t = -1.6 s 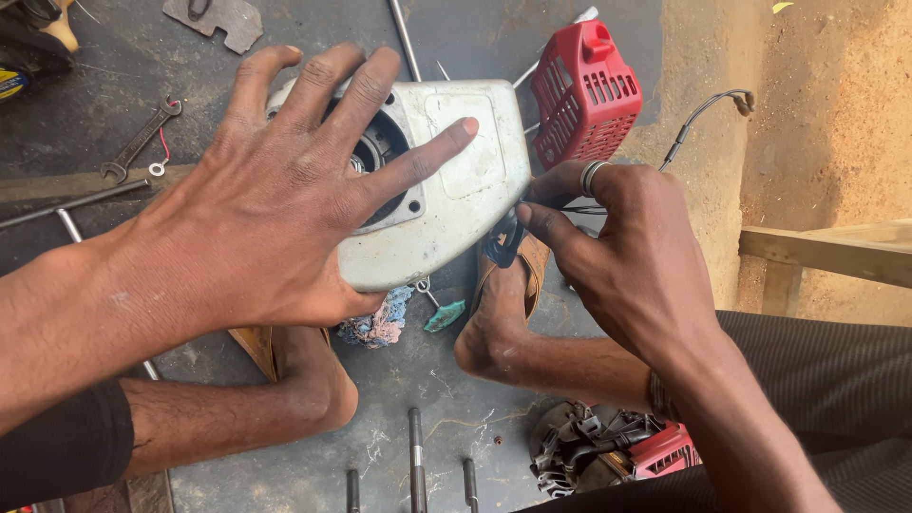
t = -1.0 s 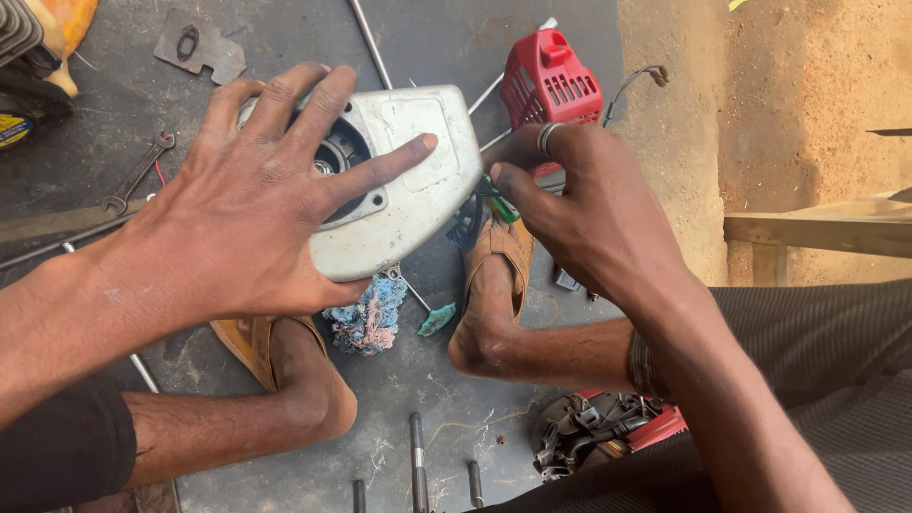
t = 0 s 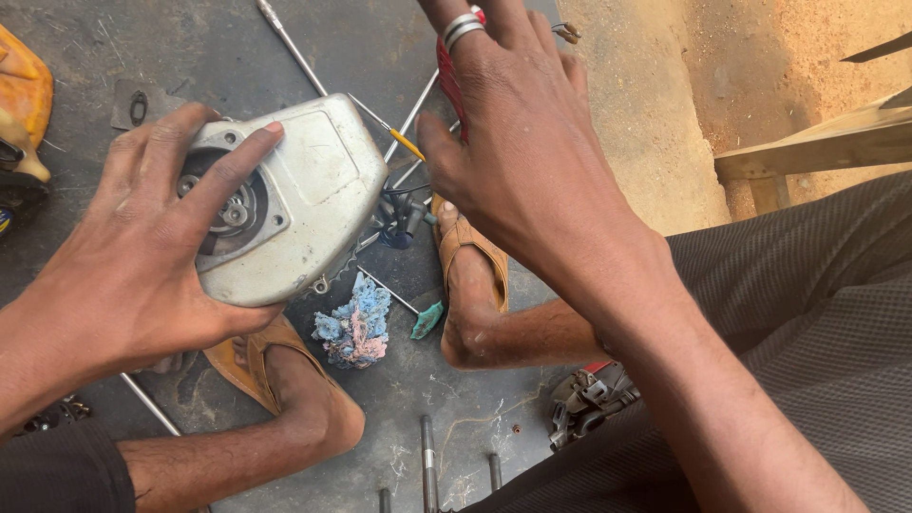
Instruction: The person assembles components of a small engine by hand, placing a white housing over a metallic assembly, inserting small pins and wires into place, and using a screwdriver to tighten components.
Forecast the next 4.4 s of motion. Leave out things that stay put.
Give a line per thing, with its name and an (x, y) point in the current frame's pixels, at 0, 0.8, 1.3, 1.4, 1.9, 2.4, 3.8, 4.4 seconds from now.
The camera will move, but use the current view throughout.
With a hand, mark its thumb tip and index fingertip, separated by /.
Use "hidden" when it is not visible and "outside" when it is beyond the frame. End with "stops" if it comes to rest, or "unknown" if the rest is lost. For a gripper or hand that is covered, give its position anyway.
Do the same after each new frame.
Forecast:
white engine housing: (282, 197) (291, 198) (287, 200) (289, 198) (289, 193) (287, 190) (267, 177) (275, 173)
black wire lead: (560, 30) (523, 97) (523, 97) (529, 97) (529, 125) (452, 201) (463, 197) (495, 123)
left hand: (260, 319)/(269, 144) (264, 328)/(271, 146) (264, 331)/(269, 148) (262, 333)/(270, 147) (251, 327)/(274, 131) (246, 325)/(273, 123) (225, 293)/(267, 116) (233, 285)/(275, 108)
right hand: (430, 113)/(434, 18) (413, 213)/(406, 180) (416, 212)/(408, 185) (416, 212)/(410, 184) (419, 210)/(423, 184) (402, 176)/(409, 187) (414, 177)/(403, 181) (393, 187)/(400, 152)

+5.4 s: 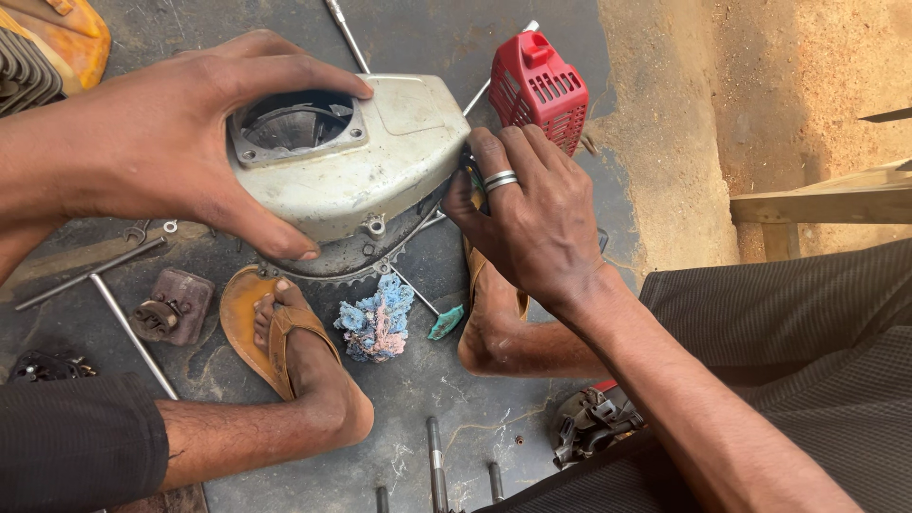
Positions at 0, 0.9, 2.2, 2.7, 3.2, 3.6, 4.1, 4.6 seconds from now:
white engine housing: (349, 151) (347, 156) (350, 167) (353, 163) (361, 171) (347, 156) (352, 168) (348, 169)
black wire lead: (586, 143) (582, 141) (582, 155) (579, 160) (580, 156) (581, 153) (580, 146) (464, 176)
left hand: (293, 257)/(352, 93) (294, 267)/(337, 96) (290, 271)/(346, 102) (307, 293)/(341, 116) (310, 299)/(349, 129) (306, 294)/(326, 113) (307, 298)/(336, 126) (291, 293)/(332, 120)
right hand: (467, 175)/(474, 139) (458, 181)/(470, 150) (470, 189)/(485, 184) (461, 193)/(472, 178) (467, 186)/(473, 179) (467, 188)/(478, 184) (466, 191)/(475, 184) (470, 193)/(484, 181)

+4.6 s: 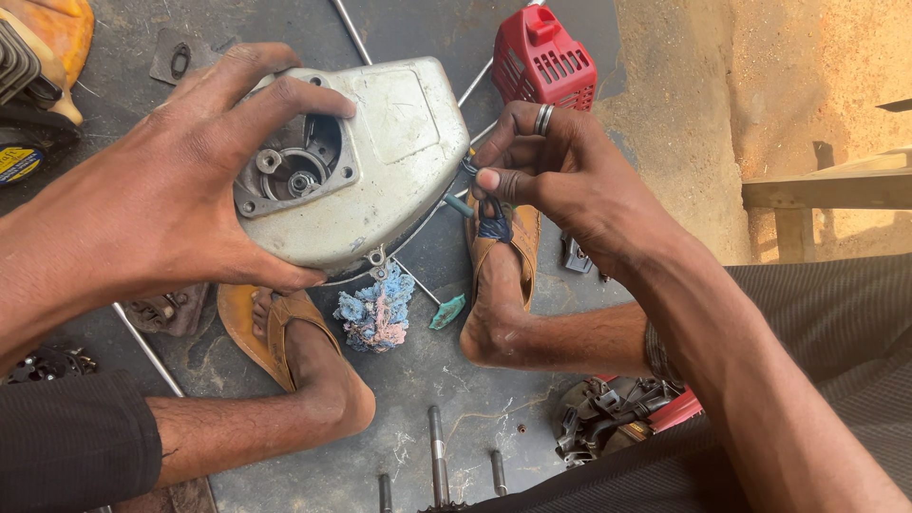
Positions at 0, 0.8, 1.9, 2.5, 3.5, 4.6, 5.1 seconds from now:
white engine housing: (351, 161) (354, 151) (359, 158) (359, 150) (358, 144) (339, 125) (316, 97)
black wire lead: (472, 168) (474, 167) (479, 158) (579, 98) (585, 146) (587, 127) (585, 134)
left hand: (294, 290)/(332, 110) (289, 276)/(335, 100) (309, 292)/(340, 112) (299, 275)/(344, 95) (286, 266)/(335, 92) (271, 255)/(340, 70) (233, 212)/(312, 52)
right hand: (477, 186)/(492, 173) (481, 189)/(494, 173) (497, 164)/(502, 130) (469, 168)/(489, 135) (475, 172)/(479, 147) stops

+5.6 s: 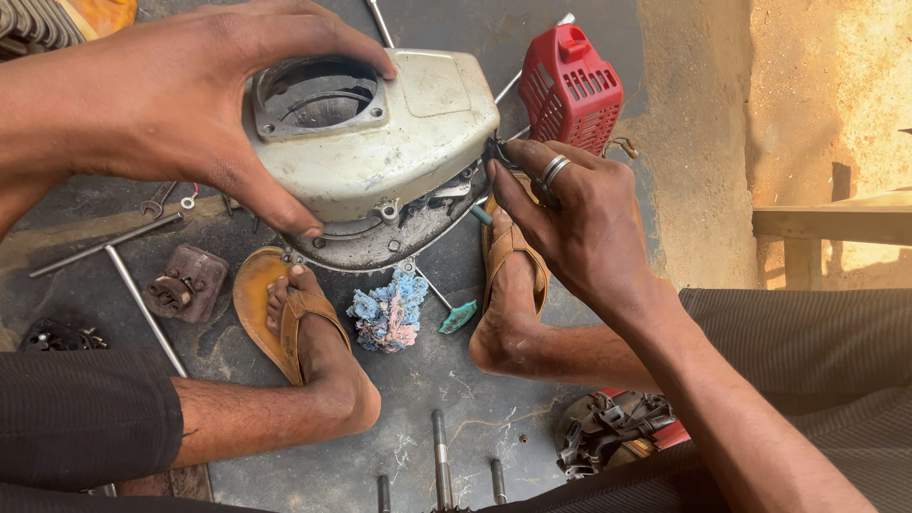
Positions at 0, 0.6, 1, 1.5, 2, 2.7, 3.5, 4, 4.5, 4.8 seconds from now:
white engine housing: (370, 128) (374, 131) (377, 130) (389, 149) (392, 158) (391, 152) (396, 172) (396, 177) stops
black wire lead: (607, 148) (607, 146) (602, 145) (590, 141) (593, 138) (590, 140) (591, 123) (579, 128) (573, 146) (581, 147)
left hand: (300, 229)/(372, 55) (301, 231)/(373, 64) (299, 232)/(374, 74) (315, 255)/(375, 90) (323, 284)/(370, 105) (319, 277)/(379, 120) (365, 300)/(399, 102) (368, 287)/(419, 100) (356, 287)/(438, 110) (347, 279)/(446, 124)
right hand: (496, 174)/(503, 150) (494, 177)/(500, 150) (498, 179)/(501, 150) (502, 177)/(503, 152) (498, 182)/(499, 153) (495, 179)/(495, 154) (516, 188)/(502, 165) (499, 209)/(492, 175) (499, 212)/(506, 177) (504, 228)/(510, 203)

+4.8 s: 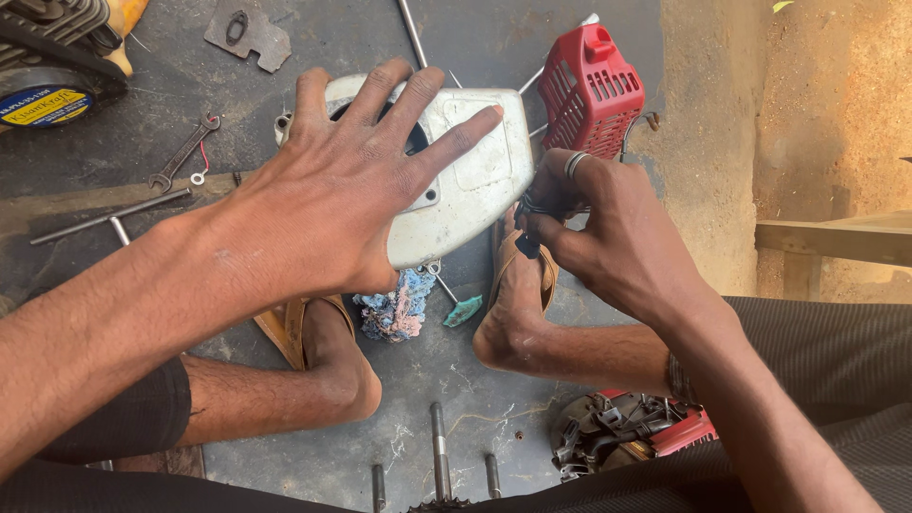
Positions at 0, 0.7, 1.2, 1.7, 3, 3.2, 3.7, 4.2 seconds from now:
white engine housing: (430, 171) (434, 175) (423, 175) (424, 170) (403, 162) (419, 173) (422, 177) (410, 185)
black wire lead: (624, 145) (584, 192) stops
metal engine crankcase assembly: (444, 260) (434, 265) (427, 268) (430, 266) (400, 260) (372, 262) (334, 228) (323, 235)
left hand: (370, 266)/(485, 115) (391, 296)/(470, 98) (325, 273)/(368, 67) (350, 277)/(342, 62) (334, 267)/(338, 88) (319, 281)/(331, 54) (357, 276)/(338, 105) (360, 278)/(322, 105)
right hand: (534, 222)/(539, 198) (492, 237)/(496, 78) (521, 238)/(506, 85) (540, 206)/(529, 104) (502, 184)/(500, 82) (473, 265)/(491, 91) (441, 291)/(388, 105) (423, 292)/(365, 133)

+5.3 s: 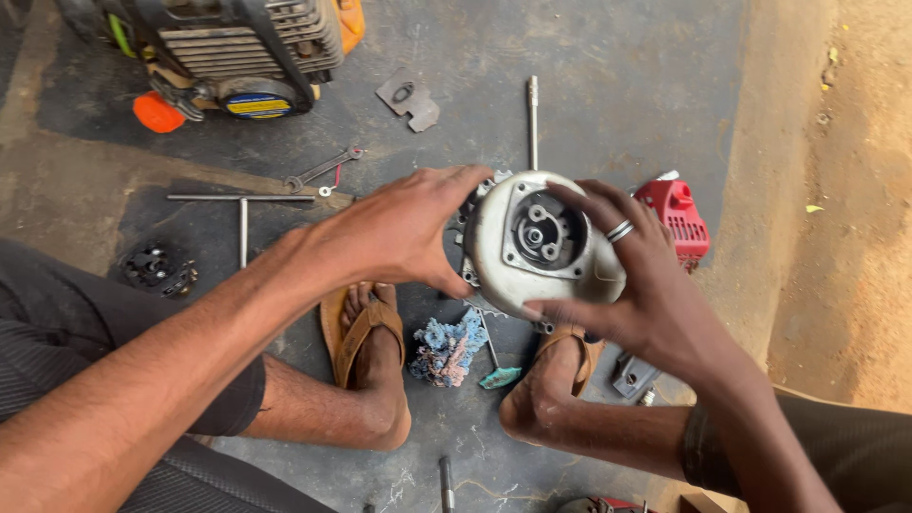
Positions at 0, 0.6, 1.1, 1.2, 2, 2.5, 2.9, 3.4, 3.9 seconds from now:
white engine housing: (544, 244) (551, 231) (572, 240) (565, 240) (563, 236) (539, 229) (553, 231) (551, 249) (548, 251)
black wire lead: (692, 292) (692, 292) (692, 292) (692, 292) (719, 266) (760, 236) (730, 266) (680, 314) (680, 314)
metal engine crankcase assembly: (470, 256) (469, 267) (532, 310) (521, 312) (477, 303) stops
left hand: (466, 303)/(495, 180) (447, 287)/(472, 163) (495, 315)/(573, 171) (491, 318)/(570, 171) (469, 292)/(566, 163) (461, 316)/(540, 158) (472, 303)/(558, 156) (521, 317)/(570, 151) (481, 186)/(463, 142)
right hand: (531, 322)/(548, 192) (568, 317)/(579, 197) (587, 309)/(613, 188) (622, 291)/(655, 186) (613, 294)/(617, 285) (679, 278)/(658, 248) (689, 261)/(665, 247) (507, 445)/(504, 426) (795, 190)/(820, 144)

